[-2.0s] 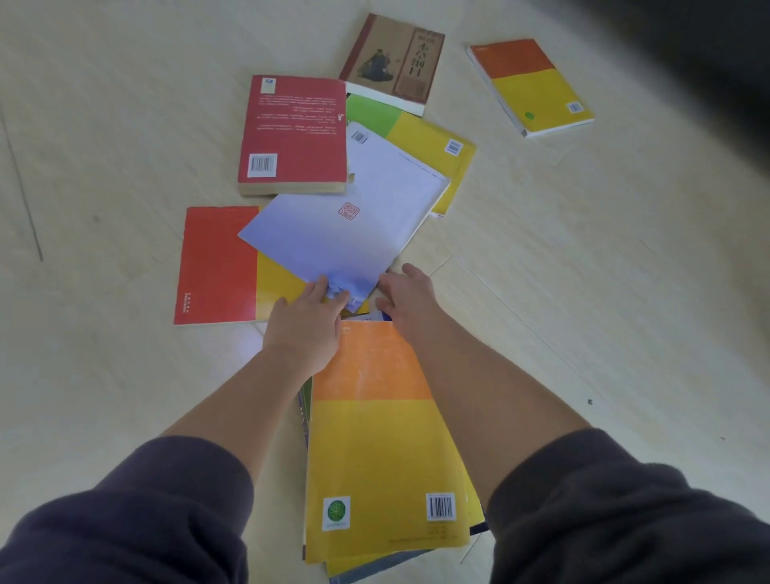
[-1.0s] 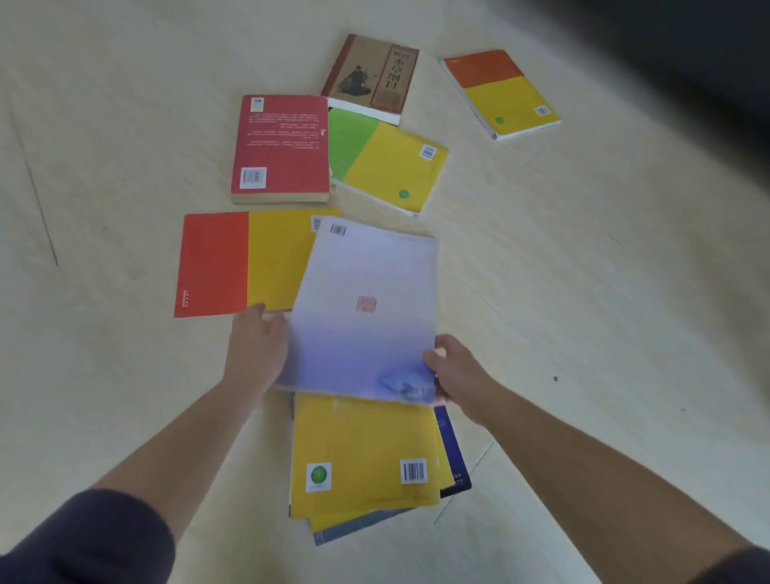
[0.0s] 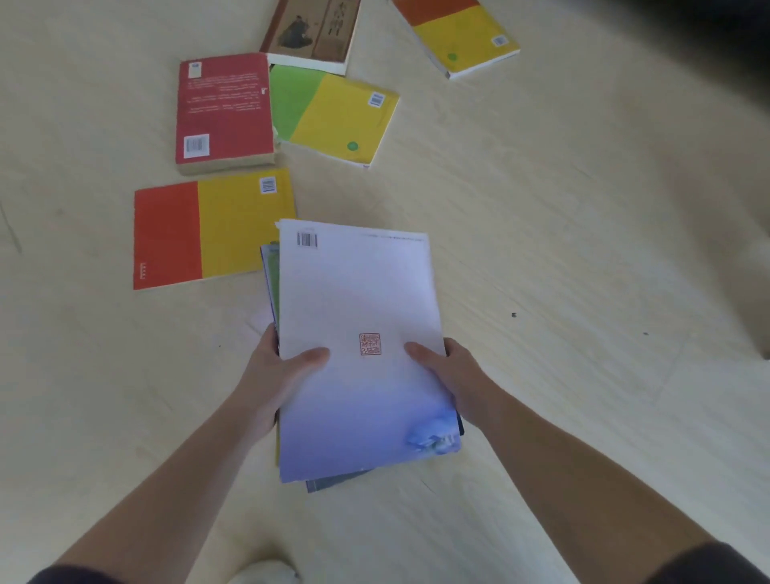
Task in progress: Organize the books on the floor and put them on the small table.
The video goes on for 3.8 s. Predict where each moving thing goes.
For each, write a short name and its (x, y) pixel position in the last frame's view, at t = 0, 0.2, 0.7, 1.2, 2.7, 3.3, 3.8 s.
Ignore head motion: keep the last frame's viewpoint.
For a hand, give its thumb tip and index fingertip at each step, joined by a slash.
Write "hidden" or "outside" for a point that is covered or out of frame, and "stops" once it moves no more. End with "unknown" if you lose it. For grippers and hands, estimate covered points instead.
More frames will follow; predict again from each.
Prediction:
white and lavender book: (365, 349) (516, 369) hidden hidden hidden hidden hidden
stack of books with an orange and yellow cover: (331, 479) (387, 527) hidden hidden hidden hidden hidden
left hand: (328, 356)/(314, 323) (421, 366)/(397, 312) unknown
right hand: (400, 347)/(413, 348) (493, 369)/(471, 367) unknown

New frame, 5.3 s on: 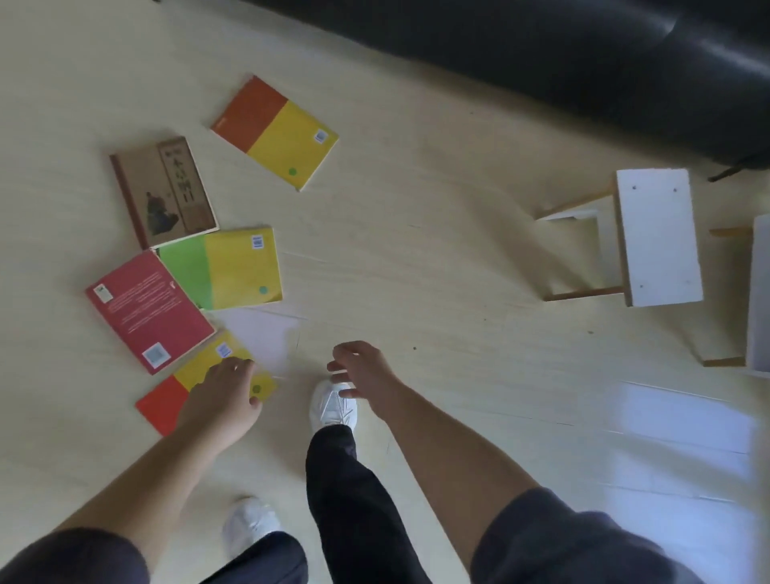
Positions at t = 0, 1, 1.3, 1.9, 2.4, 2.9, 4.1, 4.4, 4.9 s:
red and yellow English 11 textbook: (192, 383) (208, 402) (209, 383) (160, 325) (153, 326) (162, 309) (166, 219) (166, 224) (169, 272)
thick crimson book: (150, 311) (150, 311) (150, 311) (150, 311) (123, 274) (150, 239) (155, 155) (155, 150) (232, 227)
brown illustrated Chinese book: (164, 193) (164, 193) (164, 193) (164, 193) (164, 193) (164, 193) (136, 153) (109, 151) (228, 215)
left hand: (254, 393)/(254, 366) (229, 382)/(215, 341) (219, 345)/(221, 334) (119, 317)/(107, 318) (127, 310)/(121, 317) (133, 288)/(137, 286) (144, 200)/(142, 210) (142, 199)/(136, 198) (186, 228)/(181, 225)
right hand: (337, 353)/(334, 352) (252, 347)/(259, 341) (259, 335)/(271, 333) (190, 308)/(190, 308) (176, 306)/(190, 293) (178, 286)/(184, 273) (183, 203)/(207, 197) (188, 207)/(208, 204) (202, 275)/(206, 270)

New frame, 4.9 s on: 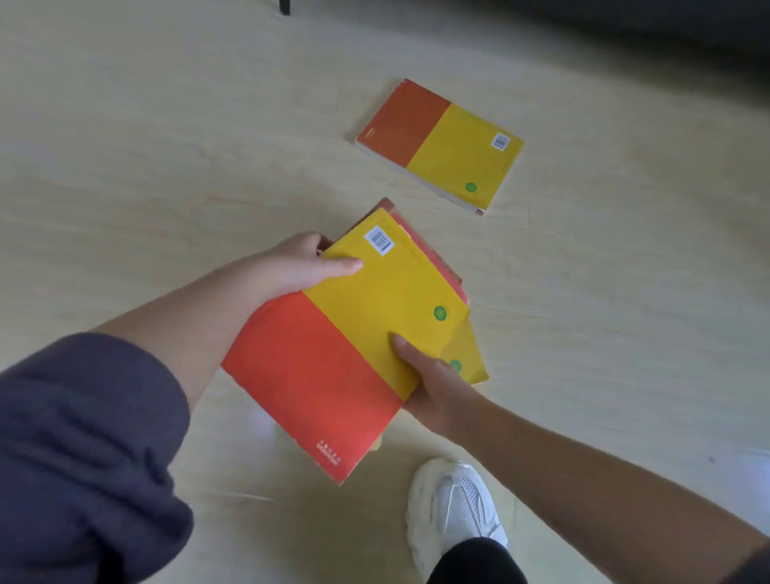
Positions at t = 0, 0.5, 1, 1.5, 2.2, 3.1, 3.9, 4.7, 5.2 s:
red and yellow English 11 textbook: (349, 337) (382, 362) (369, 370) (426, 284) (503, 162) (451, 164) (490, 128) hidden hidden
thick crimson book: (431, 256) (471, 325) (463, 322) (529, 194) (464, 54) (395, 93) outside hidden hidden
brown illustrated Chinese book: (421, 238) (473, 308) (465, 302) (528, 160) (446, 57) (379, 98) outside hidden hidden
left hand: (362, 261)/(343, 260) (408, 313)/(371, 286) (416, 316)/(385, 299) (468, 240)/(442, 206) (479, 103)/(457, 143) (421, 142)/(411, 166) (429, 54)/(467, 74) unknown
right hand: (390, 341)/(381, 333) (391, 379)/(379, 401) (387, 388)/(386, 391) (469, 302)/(436, 287) (521, 110)/(521, 117) (455, 116)/(470, 109) (545, 86)/(519, 106) unknown

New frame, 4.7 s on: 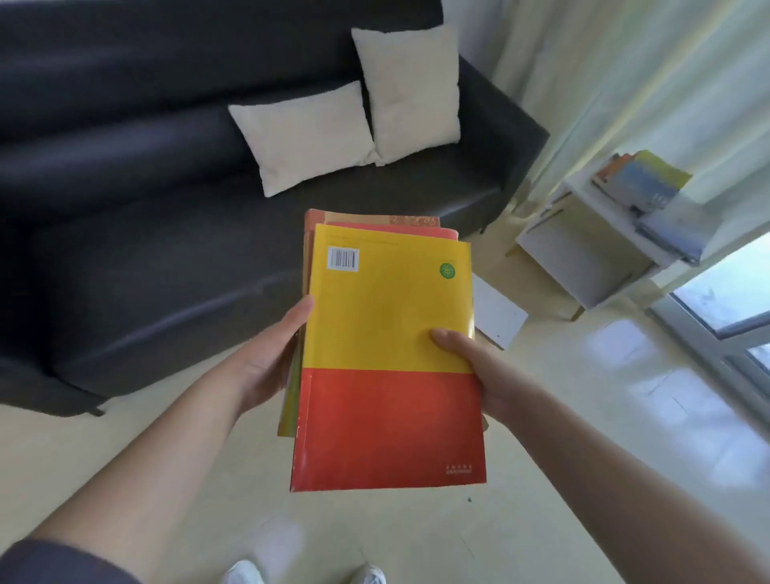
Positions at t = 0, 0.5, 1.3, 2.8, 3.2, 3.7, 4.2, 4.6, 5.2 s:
red and yellow English 11 textbook: (389, 359) (595, 302) outside (699, 214) stops
thick crimson book: (391, 229) (654, 163) outside hidden hidden hidden hidden hidden hidden
brown illustrated Chinese book: (373, 218) (551, 185) (728, 199) (686, 206) (677, 205) stops
green and yellow textbook: (290, 403) (496, 312) (744, 230) hidden hidden hidden hidden hidden hidden
small white stool: (496, 311) (496, 311) (496, 311) (496, 311) (496, 311) (496, 311) (469, 343) (498, 340) (554, 267)
left hand: (323, 303)/(353, 311) (580, 224)/(565, 240) outside (687, 191)/(692, 197) (638, 218)/(637, 220) (498, 270)/(491, 266) (486, 294)/(476, 286) (500, 306)/(486, 294) (567, 236)/(558, 231)
right hand: (424, 340)/(419, 336) (671, 289)/(635, 306) outside (711, 221)/(713, 228) (684, 245)/(694, 260) (535, 296)/(537, 296) (516, 324)/(515, 320) (532, 336)/(531, 333) (586, 257)/(586, 253)

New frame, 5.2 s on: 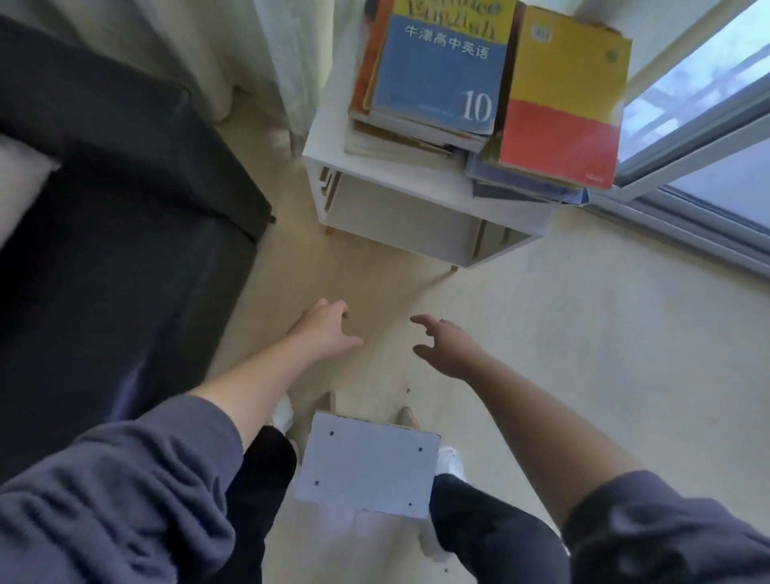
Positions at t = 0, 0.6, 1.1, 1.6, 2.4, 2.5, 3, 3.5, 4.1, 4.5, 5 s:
blue and yellow English 10 textbook: (445, 60) (445, 60) (445, 60) (445, 60) (426, 81) (424, 83) (359, 81) (330, 67) (362, 83) (364, 85) (333, 67)
thin tan notebook: hidden hidden hidden hidden hidden hidden (448, 72) (439, 75) (539, 68) (525, 75) outside
left hand: (363, 339)/(346, 313) (401, 267)/(395, 248) (421, 244)/(420, 229) (429, 163)/(424, 130) (388, 141)/(389, 106) (382, 123)/(376, 99) (322, 102)/(317, 81) (298, 92)/(290, 66) (330, 97)/(328, 73) (334, 98)/(332, 76) (301, 86)/(296, 62)
right hand: (414, 347)/(412, 316) (420, 263)/(421, 241) (438, 250)/(439, 224) (481, 185)/(478, 168) (443, 120)/(459, 104) (440, 119)/(453, 108) (409, 125)/(429, 91) (481, 109)/(448, 82) (610, 105)/(596, 50) (577, 105)/(577, 43) (518, 54)/(542, 5)

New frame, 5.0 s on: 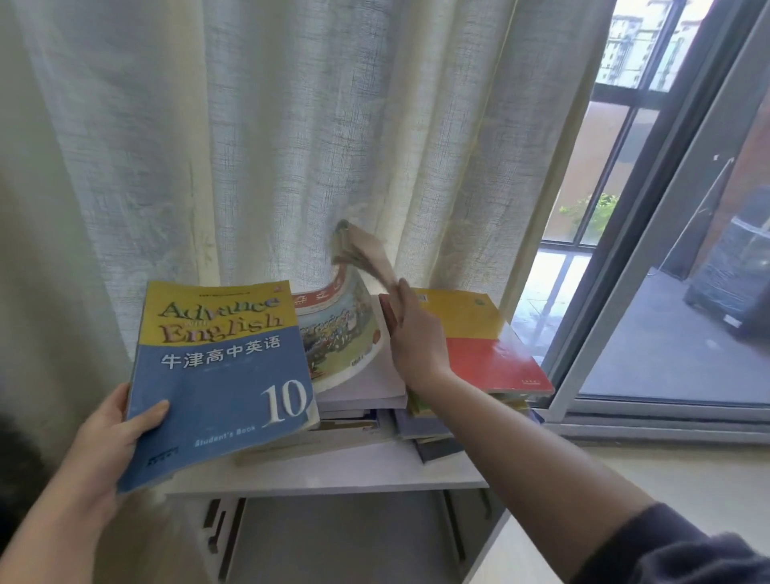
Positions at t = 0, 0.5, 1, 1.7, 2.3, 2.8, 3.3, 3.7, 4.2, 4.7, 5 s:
red and yellow English 11 textbook: (479, 342) (479, 342) (479, 342) (463, 335) (411, 262) (364, 410) (319, 391) (328, 296) (341, 283) (396, 262) (457, 319)
blue and yellow English 10 textbook: (219, 376) (203, 366) (215, 370) (297, 382) (314, 390) (261, 354) (251, 309) (226, 228) (339, 179) hidden hidden
thin tan notebook: (365, 253) (362, 231) (331, 335) (363, 335) stops
left hand: (171, 401)/(166, 378) (154, 393)/(152, 371) (168, 395)/(167, 374) (252, 405)/(247, 385) (259, 403)/(269, 394) (240, 376)/(281, 386) (272, 393)/(263, 372) (283, 334)/(263, 306) (298, 333)/(283, 307) (357, 313)/(352, 291) (431, 340)/(421, 330)
right hand: (402, 309)/(403, 275) (423, 249)/(416, 208) (369, 375)/(344, 342) (431, 386)/(419, 353) (505, 212)/(498, 231) (324, 255)/(337, 282) (292, 304)/(324, 273) (363, 319)/(359, 311) (365, 329)/(366, 316) (426, 301)/(429, 284) (487, 325)/(489, 325)

